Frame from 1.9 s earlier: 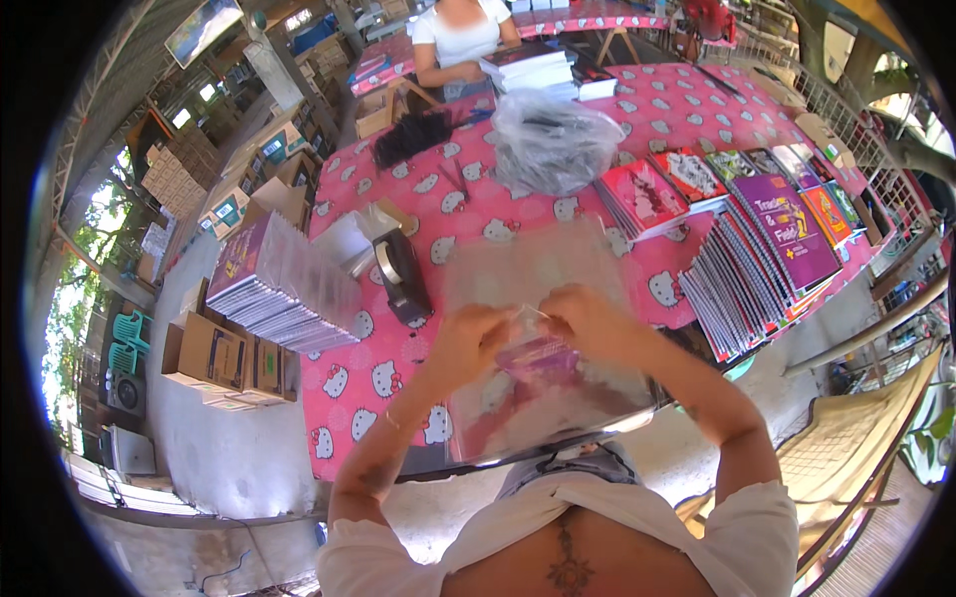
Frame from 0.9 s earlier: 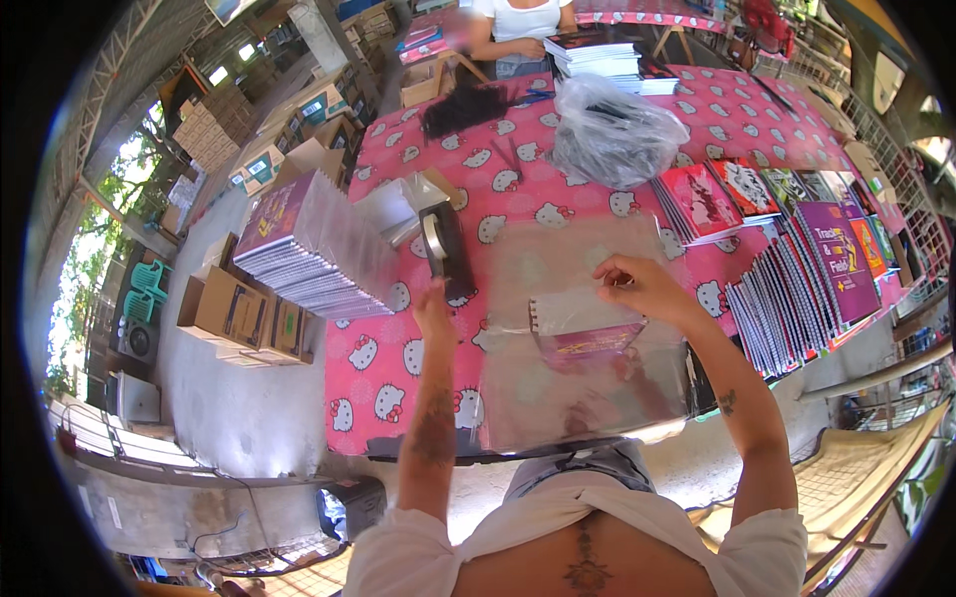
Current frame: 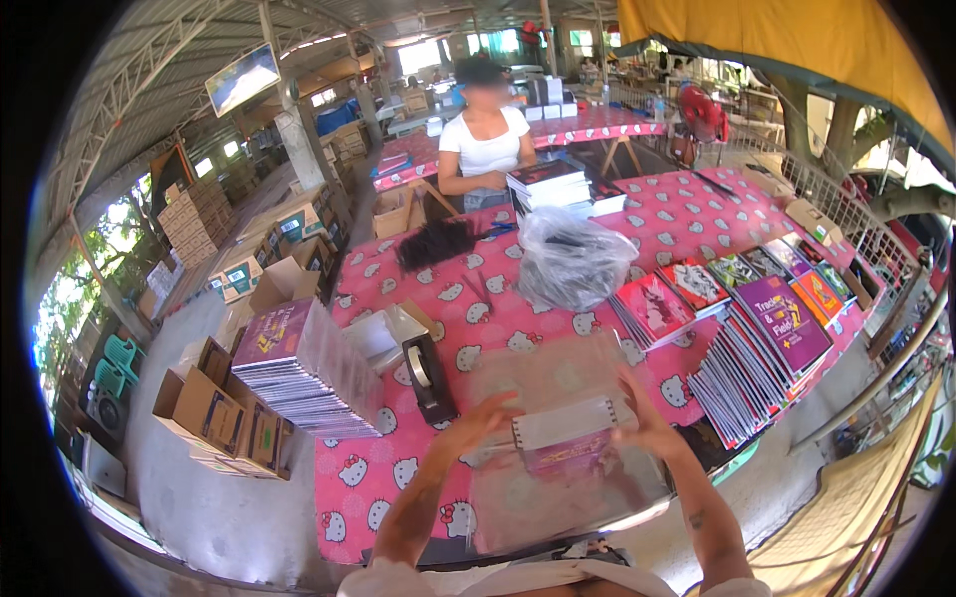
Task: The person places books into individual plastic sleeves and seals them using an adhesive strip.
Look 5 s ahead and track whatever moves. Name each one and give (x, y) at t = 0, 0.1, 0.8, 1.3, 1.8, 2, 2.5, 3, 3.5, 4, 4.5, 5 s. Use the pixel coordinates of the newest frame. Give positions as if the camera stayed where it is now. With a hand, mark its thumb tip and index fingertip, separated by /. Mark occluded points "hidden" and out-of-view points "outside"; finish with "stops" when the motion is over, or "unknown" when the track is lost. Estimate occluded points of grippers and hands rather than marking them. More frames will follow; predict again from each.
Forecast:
plastic-wrapped bundle of purple notebooks: (566, 437) (570, 435) (274, 310) stops
bundle of spiral notebooks with purple front and black back: (783, 322) (783, 322) (783, 322) (780, 327) (777, 331) (771, 322) (521, 412) (396, 489) (403, 493) (402, 491) (479, 472) (571, 436)
left hand: (504, 412)/(519, 404) (531, 458)/(530, 427) (259, 322)/(245, 362) (591, 323)/(566, 283) (750, 375)/(780, 338) (733, 359)/(762, 329) (513, 469)/(459, 426) (399, 518)/(365, 489) (405, 523)/(384, 491) (418, 516)/(375, 470) (446, 473)/(436, 466) (554, 429)/(524, 441)
right hand: (604, 432)/(609, 385) (597, 444)/(602, 410) (709, 384)/(719, 343) (812, 311)/(819, 297) (800, 311)/(792, 315) (801, 310)/(780, 310) (613, 372)/(556, 349) (418, 505)/(414, 451) (419, 512)/(424, 467) (421, 515)/(420, 470) (548, 465)/(552, 440) (613, 428)/(609, 436)

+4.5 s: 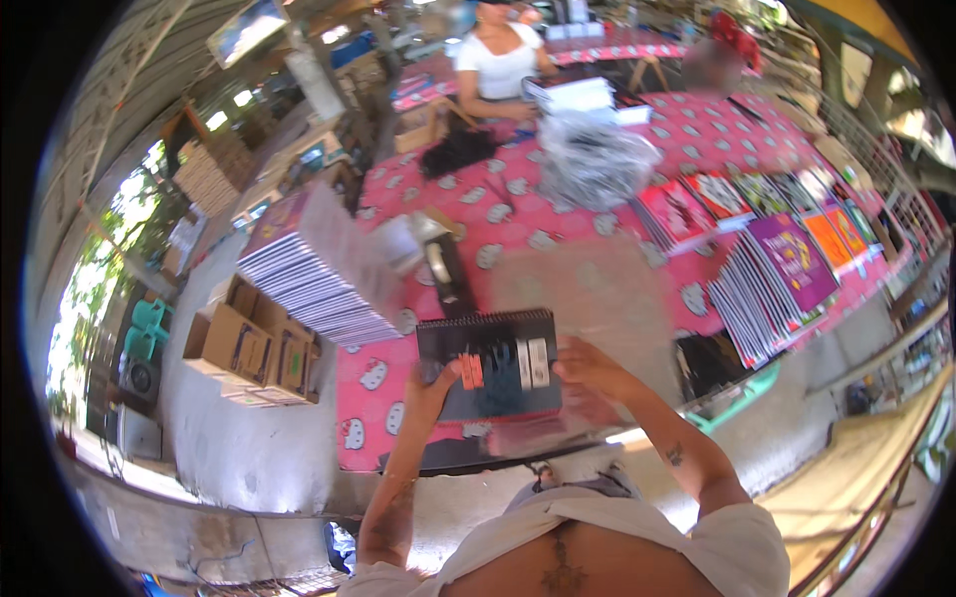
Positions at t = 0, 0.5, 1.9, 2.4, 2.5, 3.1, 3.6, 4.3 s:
bundle of spiral notebooks with purple front and black back: (490, 364) (587, 334) stops
clear plastic wrapping sheet: (580, 336) (580, 336) (581, 348) (576, 358) (582, 353) (590, 355) (584, 352) (578, 345)
left hand: (457, 364)/(448, 360) (569, 326)/(539, 340) (550, 418)/(544, 413) (490, 363)/(489, 359) (496, 338)/(496, 342) (575, 268)/(566, 270) (526, 311)/(531, 322) (519, 361)/(519, 357)
right hand: (560, 357)/(565, 335) (628, 328)/(624, 339) (613, 425)/(610, 419) (637, 375)/(637, 367) (667, 329)/(673, 315) (556, 391)/(565, 360) (634, 320)/(633, 332) (600, 381)/(613, 359)

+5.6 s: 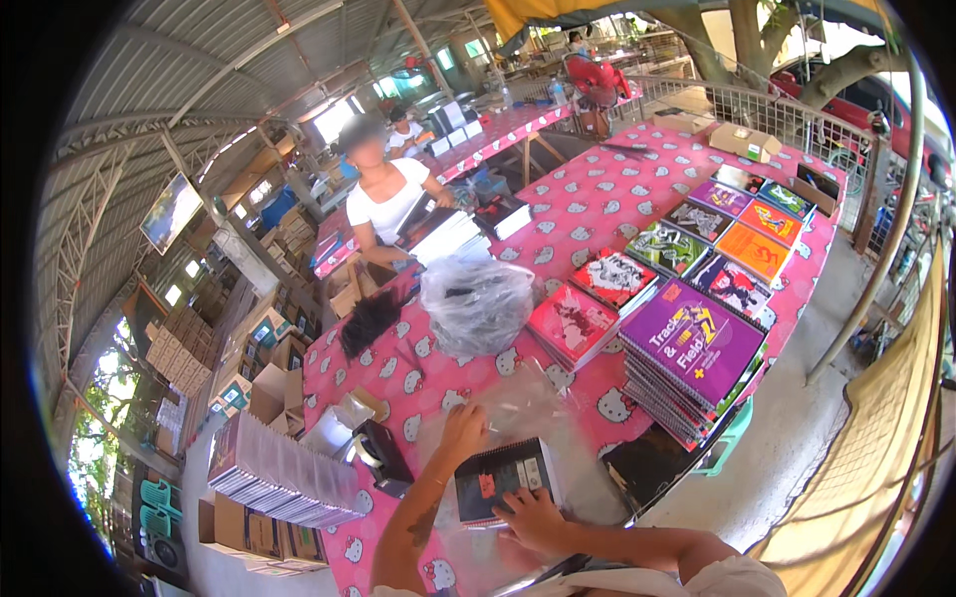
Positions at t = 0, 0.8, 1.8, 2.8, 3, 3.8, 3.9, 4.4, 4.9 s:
bundle of spiral notebooks with purple front and black back: (503, 482) (518, 470) (528, 452) (508, 479) (511, 478) (510, 480) (507, 480) (508, 483) (500, 486)
clear plastic wrapping sheet: (503, 455) (521, 471) (556, 456) (511, 479) (513, 478) (512, 481) (510, 481) (512, 484) (505, 488)
left hand: (484, 425)/(482, 418) (509, 480)/(511, 472) (551, 473)/(547, 448) (387, 489)/(390, 487) (384, 497)/(383, 504) (515, 496)/(500, 502) (516, 503)/(503, 511) (515, 508)/(506, 518) (536, 521)/(524, 509)
right hand: (506, 537)/(497, 511) (498, 526)/(501, 494) (505, 477)/(506, 464) (539, 519)/(533, 485) (544, 517)/(535, 485) (528, 488)/(521, 472) (528, 483)/(522, 470) (627, 593)/outside (522, 475)/(511, 460)

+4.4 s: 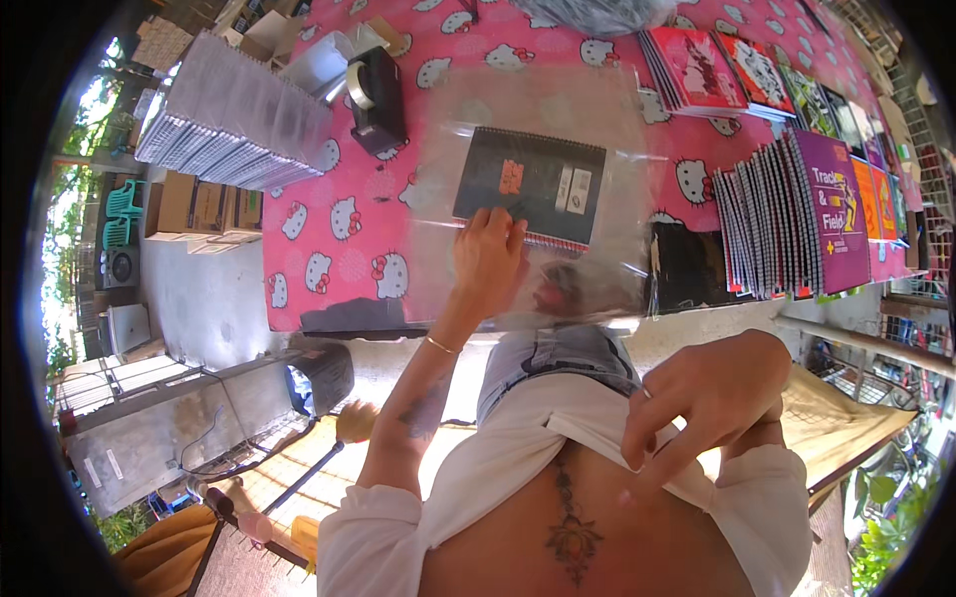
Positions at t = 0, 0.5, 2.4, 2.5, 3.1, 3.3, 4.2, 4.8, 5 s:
bundle of spiral notebooks with purple front and black back: (530, 187) (526, 188) (435, 201) (429, 201) (444, 199) (486, 191) (483, 190) (484, 180) (486, 190)
clear plastic wrapping sheet: (535, 191) (531, 193) (438, 187) (432, 187) (441, 170) (483, 153) (473, 162) (480, 143) (485, 154)
left hand: (522, 224)/(506, 232) (546, 256)/(542, 233) (360, 145)/(364, 139) (354, 146)/(358, 138) (383, 140)/(388, 128) (448, 125)/(457, 112) (449, 127)/(457, 111) (430, 124)/(437, 109) (471, 127)/(481, 115)
right hand: (680, 469)/(639, 492) (599, 192)/(588, 162) (421, 193)/(424, 149) (416, 194)/(417, 148) (475, 199)/(465, 158) (531, 211)/(514, 144) (505, 230)/(477, 179) (539, 204)/(535, 94) (529, 238)/(494, 177)

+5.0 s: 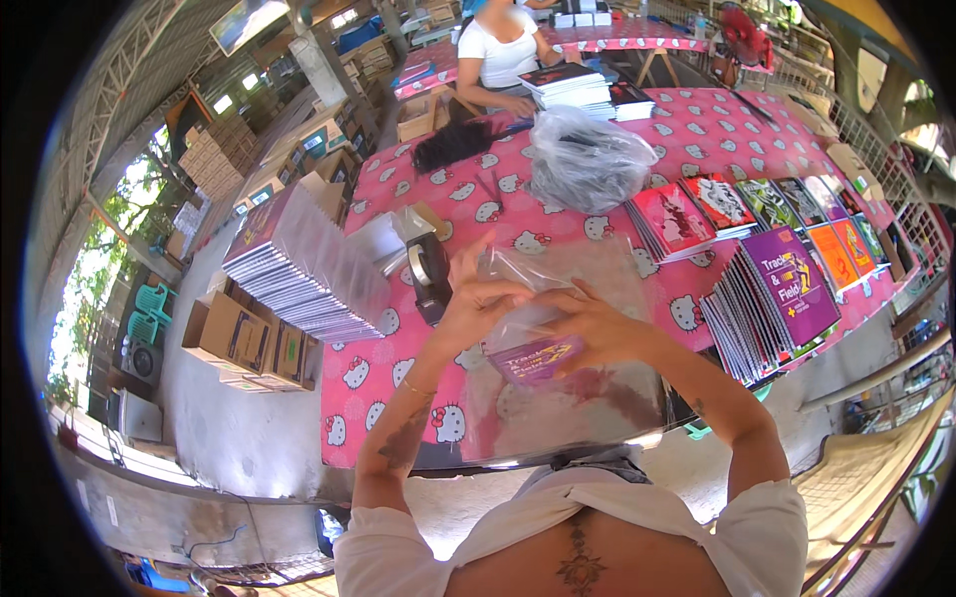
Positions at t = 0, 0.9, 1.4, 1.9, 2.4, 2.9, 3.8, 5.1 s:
left hand: (519, 301)/(526, 293) (504, 312)/(504, 297) (522, 357)/(489, 266) (521, 348)/(517, 314) (519, 315)/(496, 292) (426, 296)/(419, 299) (518, 290)/(511, 286) (503, 354)/(476, 317)
right hand: (566, 378)/(538, 337) (544, 299)/(522, 253) (543, 342)/(531, 255) (551, 333)/(537, 312) (540, 311)/(526, 279) (532, 308)/(526, 289) (543, 305)/(540, 284) (577, 343)/(578, 302)

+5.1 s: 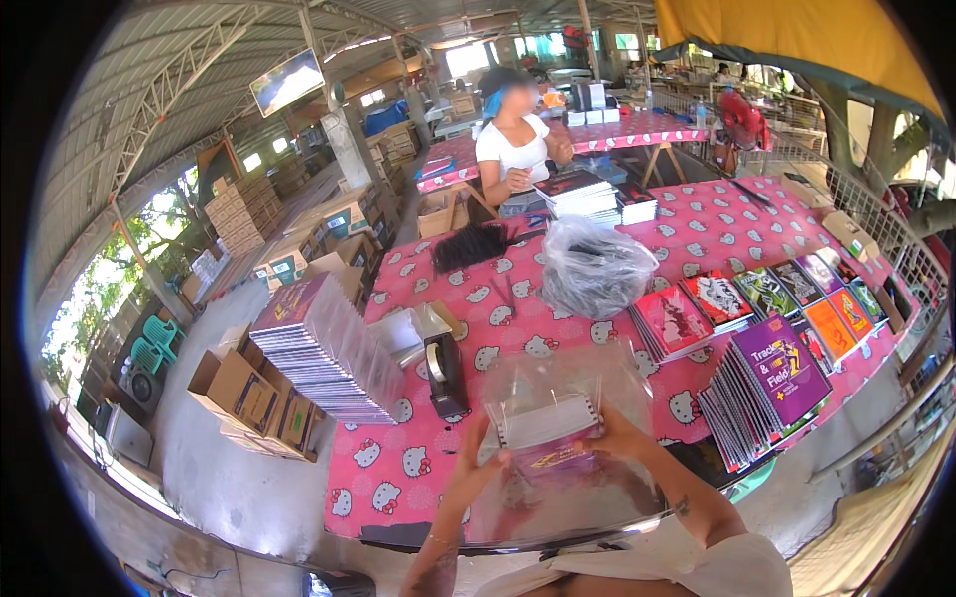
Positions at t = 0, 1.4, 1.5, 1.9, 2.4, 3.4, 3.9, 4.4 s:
bundle of spiral notebooks with purple front and black back: (550, 437) (531, 459) (520, 461) (526, 453) (550, 449) (551, 445) stops
clear plastic wrapping sheet: (547, 415) (540, 440) (526, 441) (524, 432) (550, 424) (545, 422) (551, 433) (554, 429)
left hand: (509, 448)/(486, 414) (473, 427)/(475, 415) (487, 427)/(489, 411) (500, 423)/(504, 415) (554, 412)/(555, 407) (535, 418)/(536, 400) (526, 442)/(527, 413) (533, 427)/(526, 397)
right hand: (577, 439)/(580, 403) (491, 438)/(500, 413) (492, 443)/(499, 421) (553, 446)/(550, 414) (579, 465)/(549, 425) (540, 392)/(538, 375) (574, 450)/(551, 416) (562, 426)/(562, 409)

